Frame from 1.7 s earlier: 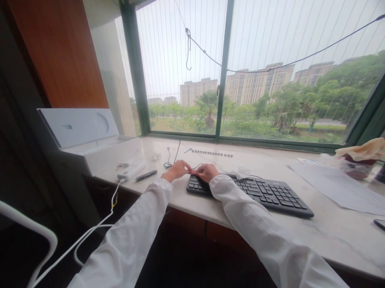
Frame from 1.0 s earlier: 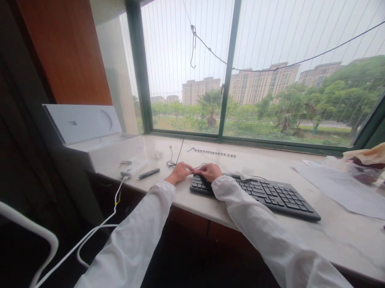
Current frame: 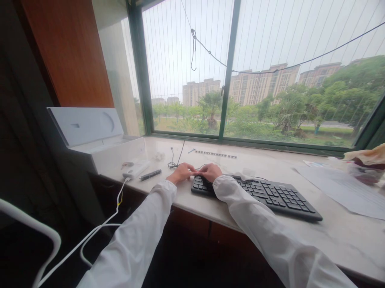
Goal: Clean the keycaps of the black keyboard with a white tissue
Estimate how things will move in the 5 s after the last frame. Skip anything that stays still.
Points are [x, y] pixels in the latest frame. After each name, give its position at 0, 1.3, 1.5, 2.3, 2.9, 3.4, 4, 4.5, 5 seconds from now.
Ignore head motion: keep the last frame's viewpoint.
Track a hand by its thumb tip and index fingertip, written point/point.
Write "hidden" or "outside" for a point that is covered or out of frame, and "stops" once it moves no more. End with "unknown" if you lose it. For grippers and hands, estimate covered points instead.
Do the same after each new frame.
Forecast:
right hand: [197, 173]/[199, 173] [203, 169]/[203, 172] [204, 169]/[203, 172] [203, 169]/[203, 172] [216, 161]/[215, 166] [255, 165]/[254, 167] [240, 172]/[241, 172] [238, 178]/[239, 177] [243, 178]/[240, 177]

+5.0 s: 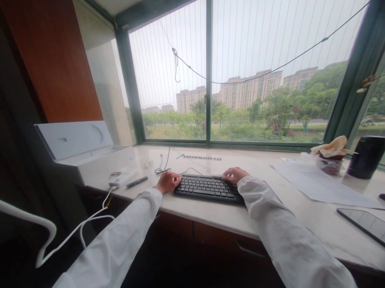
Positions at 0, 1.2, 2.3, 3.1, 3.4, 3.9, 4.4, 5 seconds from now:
left hand: [181, 177]/[180, 181] [181, 177]/[179, 182] [181, 178]/[181, 179] [183, 181]/[185, 175] [183, 180]/[185, 175] [182, 179]/[183, 173] [180, 176]/[181, 179] [180, 175]/[181, 178]

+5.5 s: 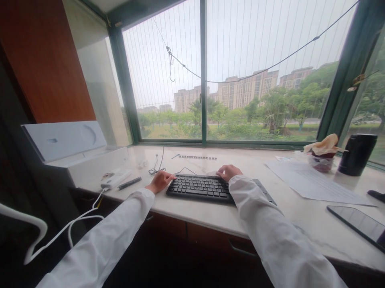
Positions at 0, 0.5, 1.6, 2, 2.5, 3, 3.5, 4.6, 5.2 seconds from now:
white tissue: [217, 173] [211, 170] [211, 170] [211, 170] [211, 165] [212, 168] [209, 167] [207, 171] [207, 171]
black keycap: [180, 156] [180, 156] [180, 156] [189, 156] [206, 157] hidden hidden hidden hidden
left hand: [174, 175]/[175, 180] [175, 170]/[176, 175] [181, 156]/[181, 156] [180, 152]/[180, 153] [205, 158]/[205, 157] [212, 167]/[210, 162] stops
right hand: [217, 173]/[217, 175] [217, 173]/[218, 175] [213, 168]/[217, 174] [214, 166]/[217, 172] [219, 162]/[218, 165] [210, 161]/[209, 162] [208, 163]/[208, 163] [209, 166]/[209, 168] [207, 165]/[206, 168]

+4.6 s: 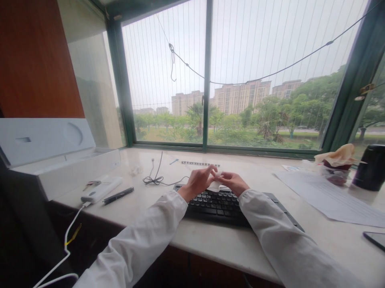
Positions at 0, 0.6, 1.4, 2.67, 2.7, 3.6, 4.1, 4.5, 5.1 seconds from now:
white tissue: [215, 184] [215, 183] [215, 183] [212, 185] [212, 185] [212, 183] [216, 178] [217, 180] [224, 175]
right hand: [216, 177]/[215, 179] [215, 176]/[211, 178] [215, 174]/[216, 178] [216, 173]/[211, 175] [216, 174]/[211, 175] [217, 169]/[214, 174] [216, 175]/[215, 176] [216, 176]/[220, 174] [225, 170]/[229, 169]

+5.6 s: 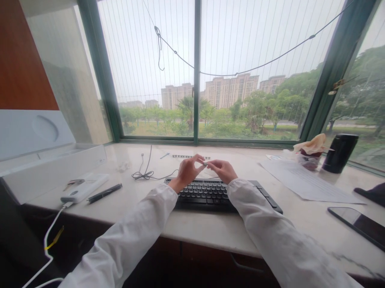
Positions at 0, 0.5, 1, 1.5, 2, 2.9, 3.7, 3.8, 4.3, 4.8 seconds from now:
white tissue: [212, 166] [212, 170] [207, 171] stops
black keycap: [206, 163] [207, 166] [183, 163] [168, 177] [167, 181] stops
left hand: [206, 166]/[204, 162] [207, 168]/[206, 165] [185, 164]/[185, 163] [169, 179]/[168, 178] stops
right hand: [207, 164]/[206, 166] [207, 166]/[207, 167] [208, 170]/[207, 172] [207, 174]/[206, 175] stops

